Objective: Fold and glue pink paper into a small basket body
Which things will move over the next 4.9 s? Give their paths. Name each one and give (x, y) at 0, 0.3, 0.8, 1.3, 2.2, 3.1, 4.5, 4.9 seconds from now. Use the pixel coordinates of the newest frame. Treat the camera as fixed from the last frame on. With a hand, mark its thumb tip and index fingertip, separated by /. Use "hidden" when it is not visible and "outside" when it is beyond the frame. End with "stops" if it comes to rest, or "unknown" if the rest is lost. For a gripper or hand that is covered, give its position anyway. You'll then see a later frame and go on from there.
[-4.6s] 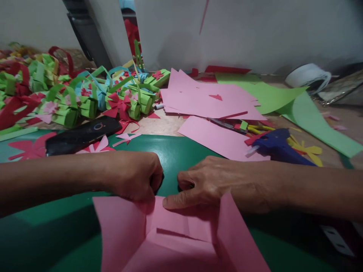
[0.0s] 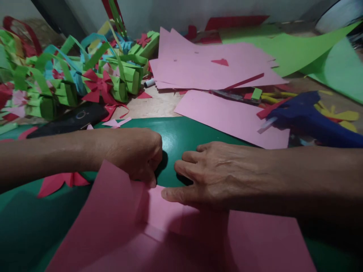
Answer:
folded pink paper basket body: (176, 238) (172, 232) (172, 235) (171, 235) (169, 235) (168, 232) (170, 230) (168, 228)
left hand: (151, 182)/(143, 182) (151, 180)/(152, 187) (152, 182)/(150, 185) (152, 183)/(150, 183) (158, 189)/(153, 183) (150, 170)/(149, 170) (151, 176)/(143, 173) (159, 179)/(142, 168)
right hand: (199, 194)/(175, 198) (195, 190)/(180, 186) (202, 204)/(195, 202) (205, 209)/(201, 206) (197, 190)/(169, 193) (204, 192)/(182, 196) (200, 195)/(187, 198) (193, 197)/(172, 191)

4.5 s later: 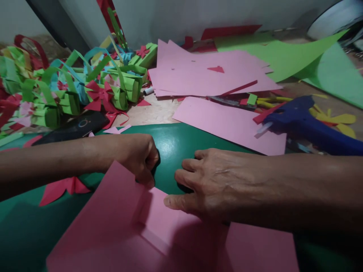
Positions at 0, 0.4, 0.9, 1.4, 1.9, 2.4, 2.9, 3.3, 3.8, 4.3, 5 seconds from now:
folded pink paper basket body: (167, 238) (165, 237) (160, 242) (171, 251) (171, 245) (167, 245) (171, 259) (181, 260) (187, 246) (186, 245) (186, 234)
left hand: (150, 183)/(142, 180) (157, 186)/(140, 175) (155, 195)/(139, 181) (149, 190)/(140, 182) (164, 201)/(157, 195) (172, 198)/(170, 197) (159, 197)/(161, 205) (170, 185)/(171, 189) (159, 186)/(158, 191) (154, 189)/(153, 192) (152, 188)/(154, 187)
right hand: (198, 202)/(185, 205) (191, 203)/(170, 197) (180, 194)/(158, 200) (213, 207)/(224, 214) (209, 203)/(210, 200) (225, 193)/(231, 206) (206, 185)/(211, 193) (217, 205)/(227, 203) (215, 195)/(224, 195) (218, 201)/(223, 200) (211, 181)/(218, 184)

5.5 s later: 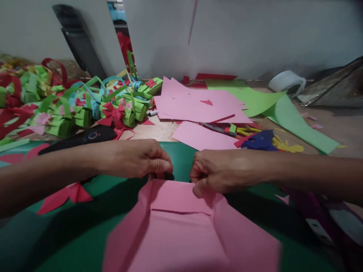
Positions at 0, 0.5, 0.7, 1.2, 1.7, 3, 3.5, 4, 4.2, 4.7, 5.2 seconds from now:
folded pink paper basket body: (181, 230) (177, 222) (173, 220) (174, 222) (177, 232) (184, 267) (178, 258) (179, 247) (180, 246) (187, 263) outside
left hand: (171, 171)/(166, 183) (158, 190)/(173, 166) (149, 189)/(174, 165) (183, 176)/(169, 186) (182, 174)/(171, 187) (165, 195)/(167, 203) (153, 193)/(156, 200) (154, 185)/(158, 191) (155, 183)/(159, 192) (178, 198)/(174, 211) (170, 199)/(169, 212)
right hand: (200, 195)/(212, 193) (209, 183)/(214, 188) (205, 183)/(213, 185) (196, 178)/(201, 184) (210, 170)/(225, 187) (191, 210)/(184, 205) (204, 201)/(199, 205) (211, 197)/(204, 203) (212, 195)/(201, 199) (204, 203)/(196, 207) (211, 216)/(203, 217)

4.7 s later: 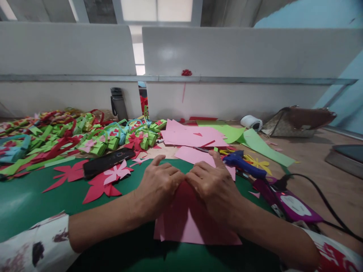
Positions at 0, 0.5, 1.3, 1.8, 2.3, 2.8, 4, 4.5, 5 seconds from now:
folded pink paper basket body: (187, 215) (188, 219) (193, 214) (196, 213) (192, 211) (193, 214) (184, 171) (175, 150) (182, 152)
left hand: (180, 176)/(178, 188) (176, 173)/(176, 184) (171, 172)/(175, 177) (164, 173)/(171, 174) (163, 171)/(169, 175) (180, 174)/(177, 184) (172, 164)/(175, 162) (168, 158)/(173, 160) (173, 163)/(178, 162)
right hand: (194, 177)/(191, 186) (196, 176)/(194, 187) (197, 173)/(197, 183) (198, 172)/(197, 182) (199, 171)/(198, 180) (195, 178)/(192, 184) (198, 156)/(195, 140) (201, 202)/(183, 192) (194, 181)/(184, 178)

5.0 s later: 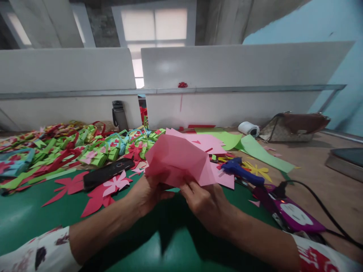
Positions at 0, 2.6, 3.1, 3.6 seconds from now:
folded pink paper basket body: (179, 161) (171, 170) (170, 161) hidden
blue hot glue gun: (241, 171) (228, 167) (242, 180) (189, 167)
left hand: (170, 173)/(175, 171) (159, 172)/(152, 173) (159, 173)/(155, 172) unknown
right hand: (191, 190)/(181, 187) (234, 174)/(231, 164) (224, 189)/(227, 187) (185, 181)/(184, 180)

